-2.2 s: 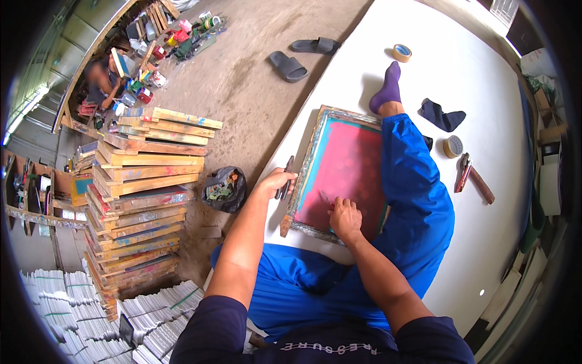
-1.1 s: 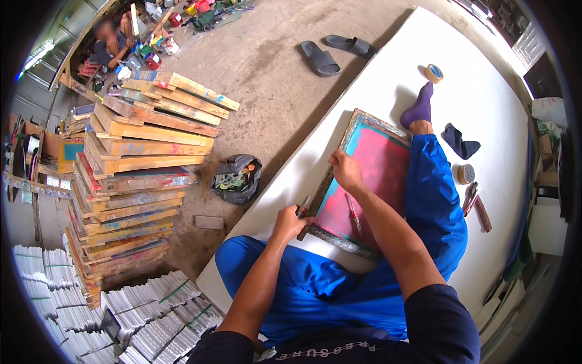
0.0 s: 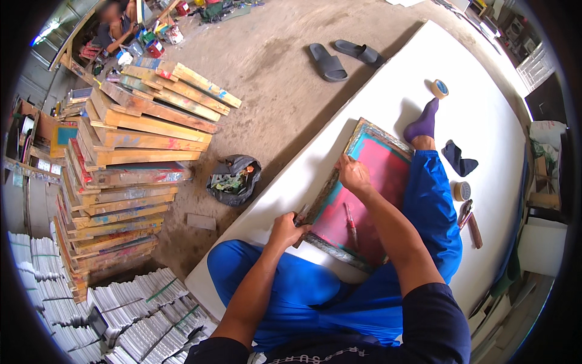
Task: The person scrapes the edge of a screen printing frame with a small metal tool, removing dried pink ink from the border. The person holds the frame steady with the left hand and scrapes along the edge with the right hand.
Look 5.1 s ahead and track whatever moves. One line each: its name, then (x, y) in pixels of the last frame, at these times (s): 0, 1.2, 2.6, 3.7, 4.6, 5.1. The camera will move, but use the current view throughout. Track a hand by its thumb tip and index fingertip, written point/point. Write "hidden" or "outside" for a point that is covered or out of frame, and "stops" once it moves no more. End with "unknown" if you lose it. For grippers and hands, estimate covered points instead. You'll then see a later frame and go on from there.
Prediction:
red-handled screwdriver: (350, 225) (350, 225) (350, 218) (339, 211) stops
dark metal pliers: (298, 218) (231, 197) (296, 211) stops
left hand: (310, 228)/(299, 220) (245, 204)/(237, 201) (304, 213)/(299, 212) stops
right hand: (341, 165)/(341, 161) (252, 185)/(250, 181) (345, 223)/(354, 219) (339, 217)/(338, 206) (340, 203)/(335, 202) (340, 212)/(341, 207)

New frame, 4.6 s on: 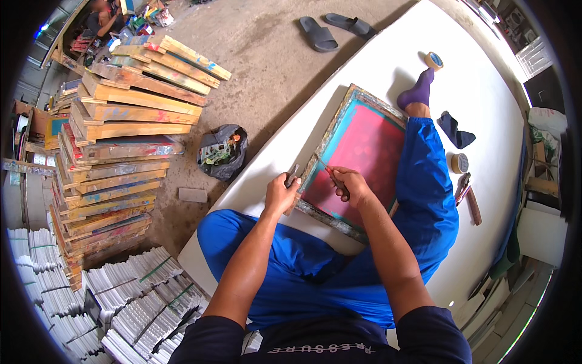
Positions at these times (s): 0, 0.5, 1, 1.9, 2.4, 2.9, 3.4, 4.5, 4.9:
red-handled screwdriver: (334, 177) (333, 175) (336, 169) (332, 170) (329, 174) (331, 177) (316, 184) (330, 173) (329, 174)
left hand: (299, 179)/(293, 179) (301, 179)/(294, 180) (300, 179)/(294, 181) (300, 180)/(295, 180) (301, 182)/(297, 180) (300, 179)/(297, 179) (298, 169)/(300, 166) (306, 184)/(300, 179) (305, 185)/(300, 179)
right hand: (334, 170)/(329, 170) (334, 179)/(335, 174) (332, 165)/(327, 164) (335, 178)/(329, 164) (329, 179)/(327, 166) (333, 181)/(332, 179) (322, 187)/(314, 188) (331, 177)/(331, 167) (331, 184)/(329, 169)

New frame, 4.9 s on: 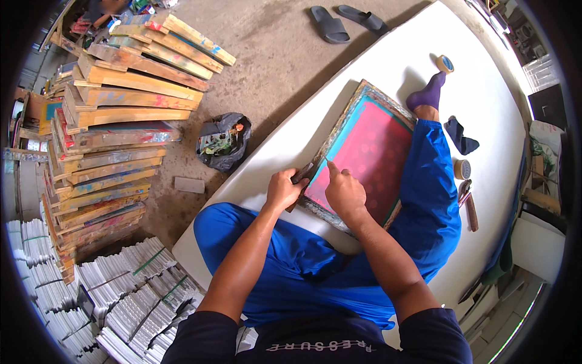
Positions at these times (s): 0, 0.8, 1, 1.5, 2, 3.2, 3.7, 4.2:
red-handled screwdriver: (333, 170) (331, 170) (329, 170) (331, 169) (336, 168) (337, 163) stops
right hand: (335, 181)/(333, 165) (332, 175)/(330, 162) (330, 174)/(328, 167) (333, 172)/(327, 167) (340, 172)/(336, 161) (337, 165)/(333, 154) stops

